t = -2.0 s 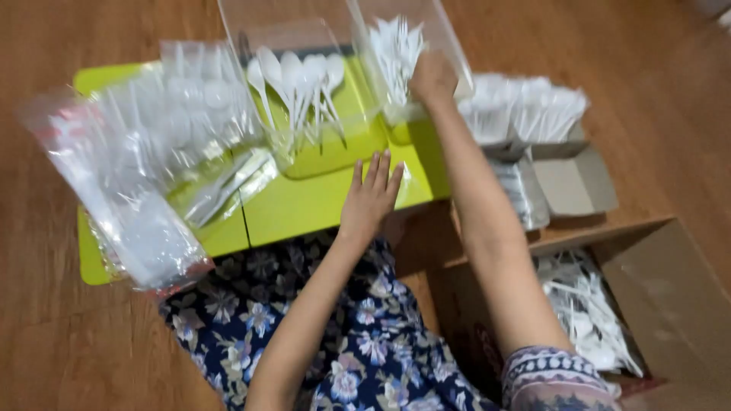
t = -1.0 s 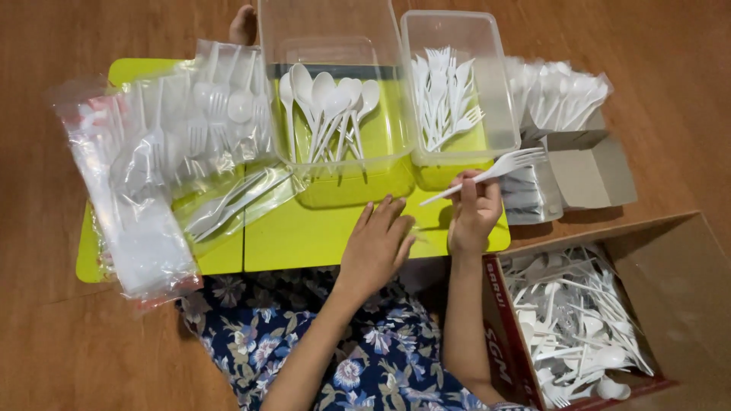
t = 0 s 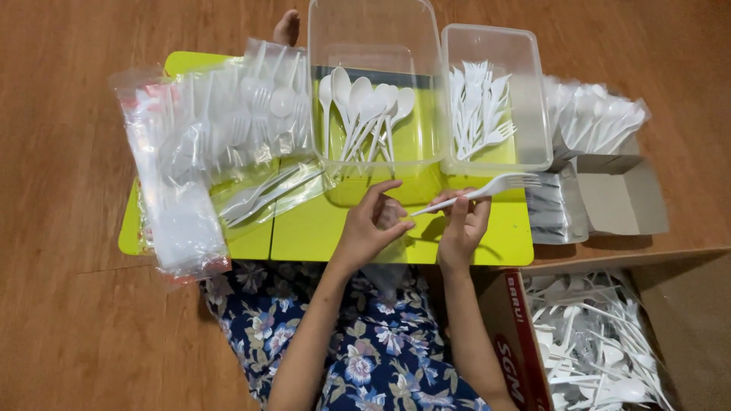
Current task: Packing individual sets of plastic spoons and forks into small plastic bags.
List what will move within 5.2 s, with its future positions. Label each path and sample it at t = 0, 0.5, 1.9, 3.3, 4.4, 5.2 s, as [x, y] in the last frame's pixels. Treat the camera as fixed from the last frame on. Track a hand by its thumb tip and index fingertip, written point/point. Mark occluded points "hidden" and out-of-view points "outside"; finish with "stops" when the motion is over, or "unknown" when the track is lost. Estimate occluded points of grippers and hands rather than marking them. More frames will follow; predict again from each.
white plastic fork: [477, 193] [485, 194] [439, 196] [410, 240] [412, 244] [412, 246]
small clear plastic bag: [388, 257] [390, 258] [391, 257] [401, 262] stops
left hand: [410, 227]/[400, 183] [410, 232]/[406, 190] [412, 238]/[414, 201] [417, 226]/[410, 212] stops
right hand: [467, 196]/[460, 194] [474, 196]/[469, 193] [441, 206]/[432, 186] [384, 135]/[375, 115] [405, 125]/[397, 83] [445, 81]/[462, 31]

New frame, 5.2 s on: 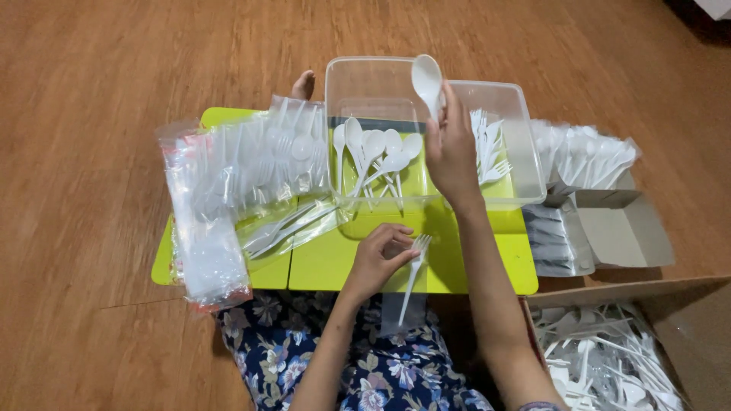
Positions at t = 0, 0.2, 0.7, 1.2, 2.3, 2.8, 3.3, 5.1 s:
white plastic fork: [413, 274] [413, 276] [412, 286] [406, 297] [418, 293] [419, 292] [412, 294] hidden
white plastic spoon: [432, 100] [456, 177] [447, 220] [433, 232] [404, 294] [406, 293] [399, 294] hidden
small clear plastic bag: [405, 295] [402, 293] [402, 297] [393, 313] [415, 300] [417, 297] [411, 300] hidden
left hand: [418, 255]/[411, 244] [419, 257]/[413, 247] [420, 262]/[406, 253] [418, 267]/[413, 242] [408, 253]/[401, 224] [408, 254]/[409, 257] [396, 257]/[394, 256] unknown
right hand: [433, 125]/[444, 84] [447, 192]/[446, 181] [434, 230]/[440, 225] [443, 221]/[449, 208] [404, 252]/[414, 220] [413, 255]/[426, 217] [402, 266]/[410, 221] [408, 260]/[408, 227]

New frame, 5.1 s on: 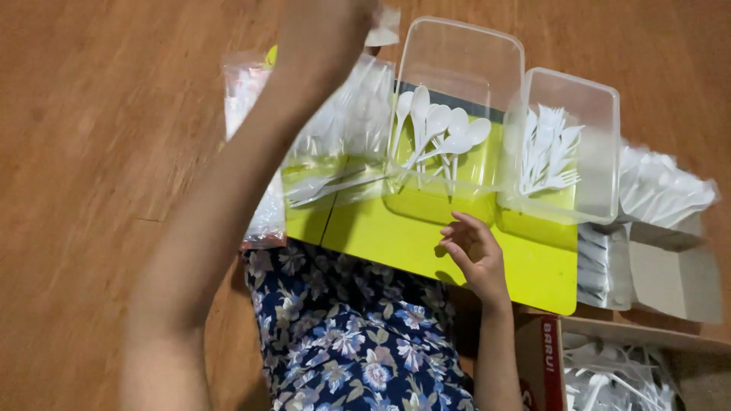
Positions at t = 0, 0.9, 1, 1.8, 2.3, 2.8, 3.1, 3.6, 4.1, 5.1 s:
small clear plastic bag: hidden [354, 110] [355, 109] [349, 120] [361, 110] [344, 179] [343, 168] [335, 179] [324, 185] [324, 185]
right hand: [445, 245]/[453, 212] [441, 246]/[444, 217] [440, 246]/[443, 217] [436, 244]/[437, 218] [440, 242]/[441, 217] [437, 241]/[438, 216] [437, 240]/[437, 216] [433, 241]/[433, 217] [379, 256]/[377, 237] [285, 265]/[270, 237]

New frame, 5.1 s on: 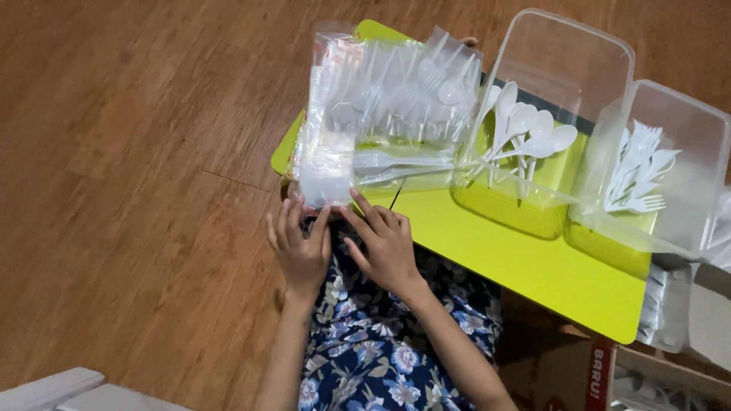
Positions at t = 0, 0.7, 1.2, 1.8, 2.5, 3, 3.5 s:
small clear plastic bag: [324, 183] [321, 189] [326, 210] [313, 261] [439, 276] [496, 264] [497, 265]
left hand: [326, 221]/[329, 211] [313, 227]/[316, 217] [311, 249]/[314, 246] [285, 258]/[276, 243] [451, 222]/[459, 216] [514, 235]/[518, 232] [512, 232]/[518, 230]
right hand: [346, 238]/[339, 207] [349, 239]/[342, 212] [352, 246]/[343, 222] [367, 245]/[360, 217] [560, 246]/[567, 240] [609, 172]/[639, 152] [620, 168]/[642, 151]

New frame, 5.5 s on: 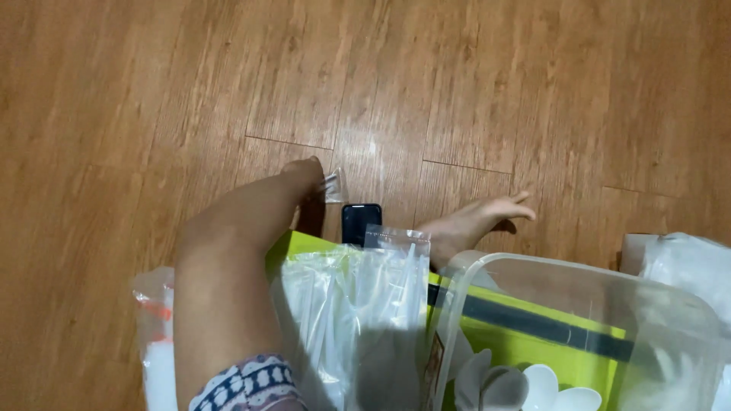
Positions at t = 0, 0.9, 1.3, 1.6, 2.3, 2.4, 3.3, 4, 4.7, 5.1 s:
bagged spoon and fork set: [330, 186] [151, 235] outside outside outside outside outside outside outside outside
left hand: [318, 190]/[311, 173] [197, 217]/[194, 235] outside outside outside outside outside outside outside outside

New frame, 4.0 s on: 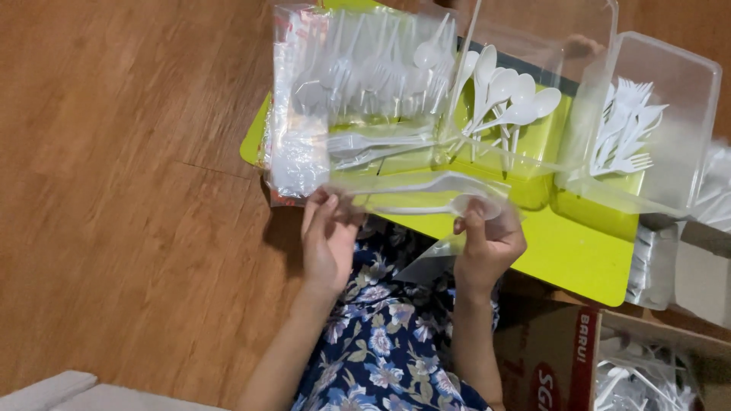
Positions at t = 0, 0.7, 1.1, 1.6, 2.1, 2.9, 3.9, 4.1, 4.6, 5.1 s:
small clear plastic bag: [432, 263] [460, 246] [450, 269] [431, 238] [440, 248] [486, 245] [494, 248] [490, 259] [497, 261] [488, 263]
bagged spoon and fork set: [420, 196] [422, 215] [394, 203] [400, 164] [388, 141] [393, 155] stops
white plastic fork: hidden hidden hidden hidden hidden hidden [664, 216] [586, 236] [582, 237] [590, 227]
left hand: [337, 200]/[326, 190] [409, 202]/[410, 178] [396, 160]/[401, 145] [362, 138]/[372, 137] [341, 172]/[364, 154] [497, 235]/[509, 208] [511, 235]/[514, 224] [502, 235]/[520, 214] [507, 241]/[508, 226] [505, 248]/[506, 238]
right hand: [472, 201]/[478, 205] [430, 198]/[439, 190] [413, 230]/[417, 220] [415, 199]/[424, 188] [440, 188]/[426, 173] [585, 150]/[607, 132] [668, 215]/[667, 206] [598, 238]/[598, 230] [579, 237]/[591, 234] [564, 229]/[570, 211]

